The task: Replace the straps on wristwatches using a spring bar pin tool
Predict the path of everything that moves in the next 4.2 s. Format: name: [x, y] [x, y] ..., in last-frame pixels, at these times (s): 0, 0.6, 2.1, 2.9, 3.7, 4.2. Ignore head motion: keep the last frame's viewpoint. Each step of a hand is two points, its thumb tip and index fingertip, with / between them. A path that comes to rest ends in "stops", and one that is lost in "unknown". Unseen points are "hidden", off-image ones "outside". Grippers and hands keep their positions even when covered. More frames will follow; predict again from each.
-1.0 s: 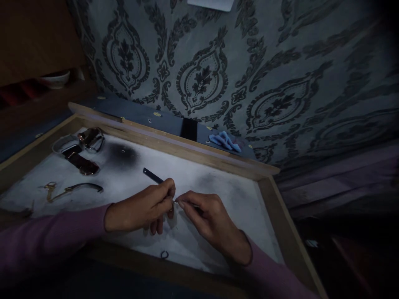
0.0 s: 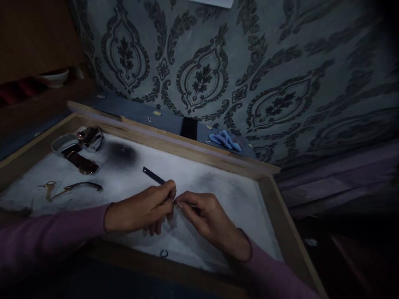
metal spring bar tool: [178, 203] [177, 204] [177, 206] [178, 210] stops
left hand: [179, 200]/[173, 204] [178, 203]/[172, 204] [176, 204]/[172, 206] [178, 209]/[172, 209] [176, 217]/[173, 209] [173, 225]/[179, 209]
right hand: [178, 202]/[171, 210] [178, 203]/[172, 212] [178, 205]/[175, 215] [177, 206]/[173, 214] [179, 206]/[174, 214] [180, 209]/[177, 222]

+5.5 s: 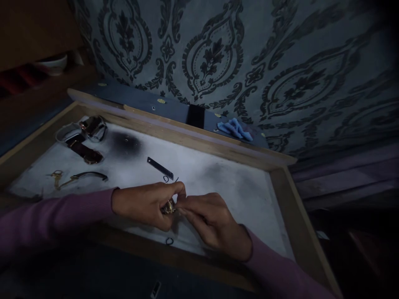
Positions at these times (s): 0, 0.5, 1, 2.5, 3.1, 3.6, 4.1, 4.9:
gold watch case: [168, 207] [168, 207] [170, 207] [172, 194] [176, 185] [183, 186] [122, 156] [119, 153]
metal spring bar tool: [180, 209] [179, 207] [181, 208] [194, 184] [187, 182] [184, 183] [182, 183] [185, 180]
left hand: [169, 223]/[179, 209] [169, 226]/[177, 210] [170, 225]/[178, 209] [184, 210]/[184, 198] [188, 192]/[188, 181] [185, 196]/[186, 179] [139, 164]/[137, 161] [117, 157]/[122, 161]
right hand: [180, 208]/[172, 218] [179, 208]/[171, 217] [181, 209]/[173, 215] [191, 182]/[192, 193] [181, 187]/[180, 186] [177, 188]/[179, 190] [176, 186]/[173, 184] [187, 183]/[180, 182]

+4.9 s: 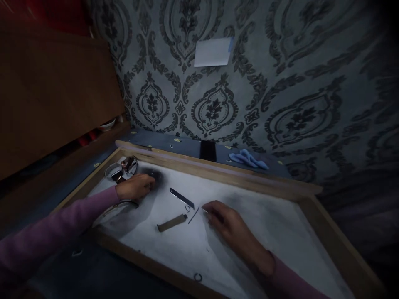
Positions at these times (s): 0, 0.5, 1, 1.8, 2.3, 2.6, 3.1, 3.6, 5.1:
metal spring bar tool: [206, 210] [196, 195] hidden hidden hidden hidden hidden hidden hidden
gold mesh strap piece: [171, 223] [171, 223] [175, 220] hidden hidden [106, 192] stops
watch with brown leather strap: [125, 185] [125, 185] [125, 185] [125, 185] [145, 183] [184, 197] [207, 215] [199, 214] [204, 218]
left hand: [147, 189]/[151, 192] [146, 185]/[151, 185] [165, 220]/[169, 224] [112, 183]/[117, 180] [147, 178]/[147, 178] [186, 197]/[185, 191] [208, 208]/[202, 200] [208, 211]/[201, 206] [206, 225]/[211, 199]
right hand: [208, 213]/[201, 212] [193, 195]/[186, 191] [194, 192]/[186, 190] [193, 191]/[188, 187] [203, 193]/[191, 189] [201, 193]/[191, 188] [211, 207]/[204, 201] [207, 210]/[204, 209] [215, 210]/[212, 212]

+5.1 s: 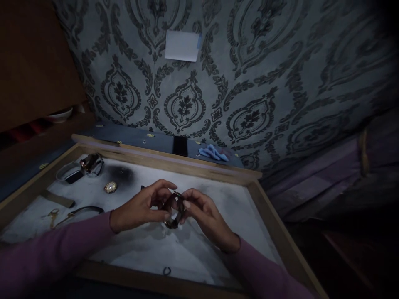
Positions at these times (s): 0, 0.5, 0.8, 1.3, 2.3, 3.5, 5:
watch with brown leather strap: [173, 211] [170, 218] [171, 206] [178, 212] [175, 229] [186, 215] [158, 174]
left hand: [174, 218]/[179, 191] [179, 212]/[179, 205] [173, 199]/[170, 193] [175, 204]/[173, 202] [180, 223]/[172, 217] [175, 204]/[168, 209] [156, 178]/[152, 183]
right hand: [182, 201]/[180, 204] [173, 209]/[180, 208] [175, 208]/[175, 201] [177, 211]/[177, 204] [177, 225]/[179, 216] [199, 192]/[199, 195] [161, 195]/[157, 195]

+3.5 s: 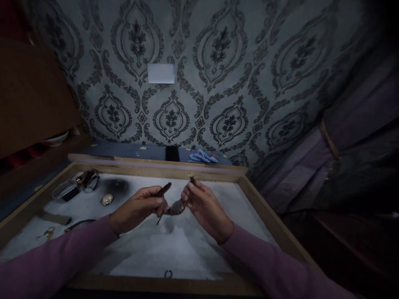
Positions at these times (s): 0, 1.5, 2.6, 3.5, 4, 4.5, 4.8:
metal spring bar tool: hidden hidden [182, 200] [179, 204] [180, 207] [184, 207] [185, 206]
watch with brown leather strap: [177, 207] [152, 178] [162, 208] [165, 207] [165, 211] stops
flat black blade: hidden [145, 200] [143, 189] stops
left hand: [166, 200]/[162, 207] [149, 183]/[146, 188] [160, 208]/[160, 209] [167, 205]/[177, 201] [167, 206]/[172, 205] [178, 242]/[175, 248] [177, 242]/[176, 246]
right hand: [186, 186]/[188, 191] [157, 202]/[153, 202] [185, 202]/[184, 204] [179, 206]/[177, 207] [179, 207]/[180, 208] [181, 209]/[184, 205] [183, 207]/[186, 203]

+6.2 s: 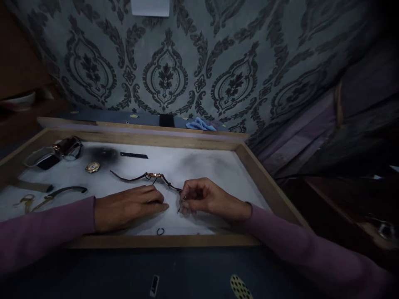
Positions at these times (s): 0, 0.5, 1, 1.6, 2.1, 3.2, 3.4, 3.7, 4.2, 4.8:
metal spring bar tool: [181, 205] [181, 211] [178, 209] [177, 210] [176, 209] [175, 208] [175, 208] [174, 207] [170, 206] [159, 204]
left hand: [150, 207]/[174, 212] [150, 210]/[169, 215] [152, 209]/[167, 215] [151, 210]/[164, 218] [148, 210]/[163, 218] [148, 204]/[167, 212] [144, 207]/[164, 216] [146, 208]/[164, 217] [148, 202]/[164, 210] [149, 200]/[157, 207]
right hand: [179, 206]/[185, 203] [190, 214]/[191, 220] [187, 213]/[191, 221] [184, 211]/[190, 223] [183, 211]/[189, 222] [182, 211]/[188, 219] [182, 210]/[187, 220] [181, 210]/[186, 219] [178, 208]/[184, 220] [166, 204]/[170, 215]

